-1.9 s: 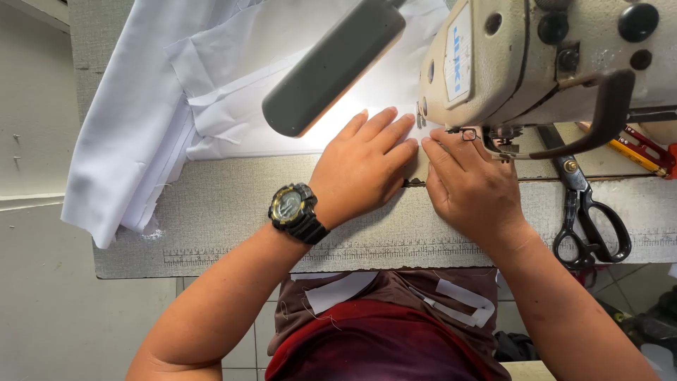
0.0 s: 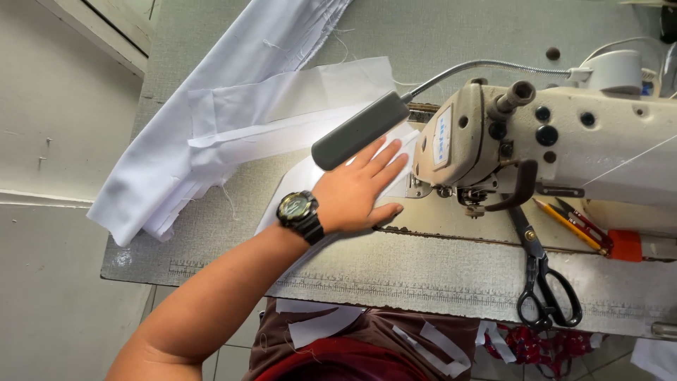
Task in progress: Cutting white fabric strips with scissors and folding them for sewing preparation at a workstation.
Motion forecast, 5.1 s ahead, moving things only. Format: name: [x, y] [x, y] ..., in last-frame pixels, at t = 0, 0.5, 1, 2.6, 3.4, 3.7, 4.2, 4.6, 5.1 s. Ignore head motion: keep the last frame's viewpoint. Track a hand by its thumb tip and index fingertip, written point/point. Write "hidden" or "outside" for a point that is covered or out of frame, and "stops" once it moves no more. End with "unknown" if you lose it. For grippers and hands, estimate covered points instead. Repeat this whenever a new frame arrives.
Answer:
black tailor scissors: [537, 265] [537, 265] [537, 265] hidden [414, 368] [414, 365] [408, 351] [400, 334] [395, 322]
white hemmed fabric panel: [312, 190] [293, 211] [294, 240] [319, 261] [319, 269] [320, 268] [320, 273] [320, 273] [314, 278]
left hand: [396, 206]/[403, 157] [359, 164]/[338, 121] [356, 272]/[349, 230] [350, 300]/[356, 284] [341, 308]/[347, 297] [341, 310]/[347, 298] [339, 316]/[345, 305] [335, 319]/[343, 307] [333, 322]/[339, 312]

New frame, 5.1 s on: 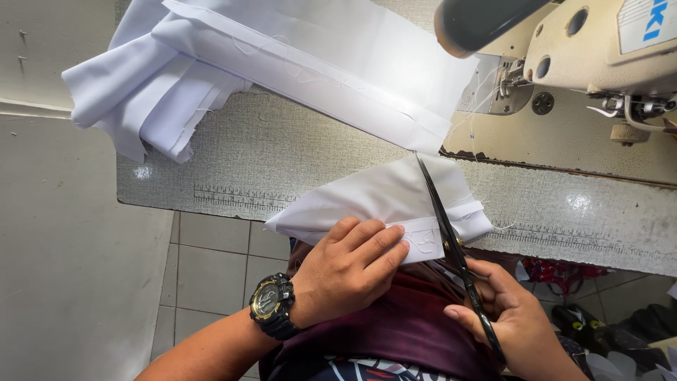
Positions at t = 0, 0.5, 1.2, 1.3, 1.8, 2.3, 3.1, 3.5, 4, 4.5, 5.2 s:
black tailor scissors: [457, 257] [468, 255] [501, 248] [494, 248] [482, 228] [600, 268] [470, 286] [461, 275] [461, 274] [458, 270] [456, 252]
white hemmed fabric panel: [370, 206] [354, 217] [335, 235] [317, 235] [297, 95] outside stops
white hemmed fabric panel: [328, 66] [328, 66] [328, 66] [328, 66] [328, 66] [364, 162] [351, 186] [344, 181] [343, 179] [337, 180] [338, 192]
wide white fabric offcut: [462, 201] [462, 201] [462, 201] [462, 201] [462, 201] [578, 205] [634, 198] stops
left hand: [395, 259]/[402, 248] [380, 270]/[384, 257] [329, 267]/[344, 256] [268, 243]/[283, 221] outside [413, 219]/[416, 185] [409, 226]/[392, 183] [406, 225]/[391, 184] [406, 229]/[391, 189] [404, 236]/[392, 194] [402, 252]/[395, 211]
right hand: [451, 315]/[458, 263] [470, 318]/[472, 266] [519, 302]/[503, 243] [521, 310]/[506, 246] [482, 286]/[495, 226] [552, 315]/[598, 274] [454, 350]/[466, 292] [444, 340]/[458, 283] [445, 338]/[456, 284] [443, 338]/[454, 284] [435, 309]/[451, 264]

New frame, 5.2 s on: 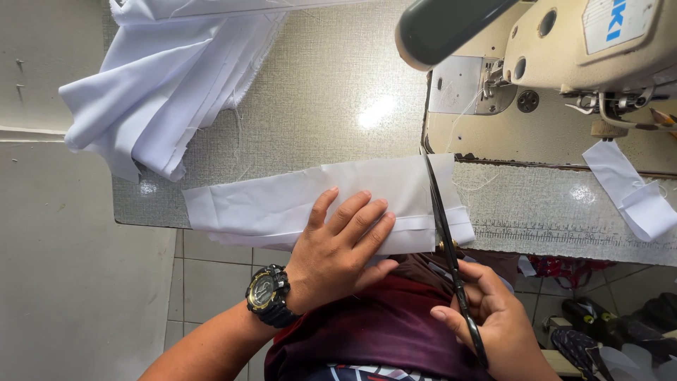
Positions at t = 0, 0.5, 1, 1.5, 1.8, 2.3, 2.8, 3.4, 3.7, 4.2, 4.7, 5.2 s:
black tailor scissors: [452, 257] [445, 274] [496, 267] [558, 259] [597, 265] outside [676, 189] stops
white hemmed fabric panel: [328, 206] [311, 206] [319, 203] [347, 168] [341, 145] [355, 165] [402, 199] [397, 200] [393, 199] [395, 202] [400, 213] [398, 216]
narrow white fabric offcut: [455, 201] [455, 201] [455, 201] [455, 201] [580, 202] [616, 171] stops
left hand: [399, 259]/[389, 219] [396, 254]/[389, 218] [400, 250]/[390, 213] [386, 208]/[386, 157] [381, 128]/[382, 112] [372, 178]/[373, 139] [387, 211]/[381, 174] [363, 219]/[330, 150] [368, 223]/[335, 155] [367, 223]/[335, 157] [366, 227]/[334, 162] [365, 234]/[334, 165]
right hand: [437, 313]/[451, 267] [441, 340]/[451, 284] unknown

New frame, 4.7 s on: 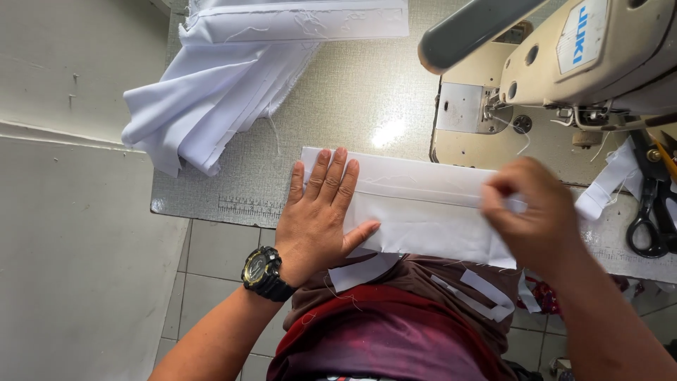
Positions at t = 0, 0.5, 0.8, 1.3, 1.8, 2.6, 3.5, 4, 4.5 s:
white hemmed fabric panel: [413, 208] [410, 212] [411, 204] [406, 198] [417, 194] [423, 195] [416, 200] [416, 201] [415, 194]
left hand: [380, 224]/[356, 162] [379, 229]/[355, 166] [380, 226]/[355, 161] [380, 218]/[354, 156] [424, 225]/[421, 194] [459, 229]/[459, 179] [391, 216]/[361, 141] [417, 237]/[405, 164] [398, 226]/[389, 154]
right hand: [496, 191]/[496, 201] [434, 182]/[443, 153] [428, 165]/[431, 166] unknown

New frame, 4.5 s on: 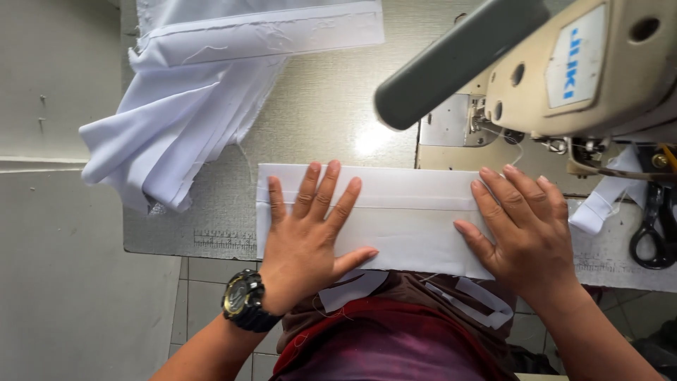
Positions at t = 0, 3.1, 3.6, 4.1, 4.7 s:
white hemmed fabric panel: [391, 220] [390, 158] [393, 160] [390, 157] [393, 152]
left hand: [376, 254]/[360, 181] [467, 232]/[480, 146] [468, 236]/[480, 146] [466, 234]/[478, 143] [467, 232]/[464, 147]
right hand: [458, 220]/[473, 187] outside unknown

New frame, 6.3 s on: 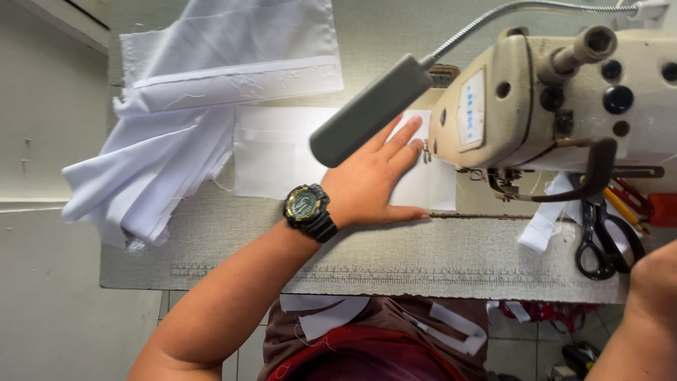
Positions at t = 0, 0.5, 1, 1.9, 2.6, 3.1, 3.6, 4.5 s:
white hemmed fabric panel: [233, 58] [231, 60] [162, 37] [382, 275] [384, 266] [384, 266] [384, 266] [366, 256]
white hemmed fabric panel: [344, 159] [350, 169] [350, 169] [350, 169] [350, 169] [343, 153] [344, 105] [332, 112]
left hand: [426, 220]/[421, 143] [308, 97]/[308, 81] [142, 85]/[106, 37] [256, 263]/[262, 256] [388, 270]/[395, 240] [410, 170]/[424, 140] [410, 124]/[438, 97] [330, 255]/[326, 236]

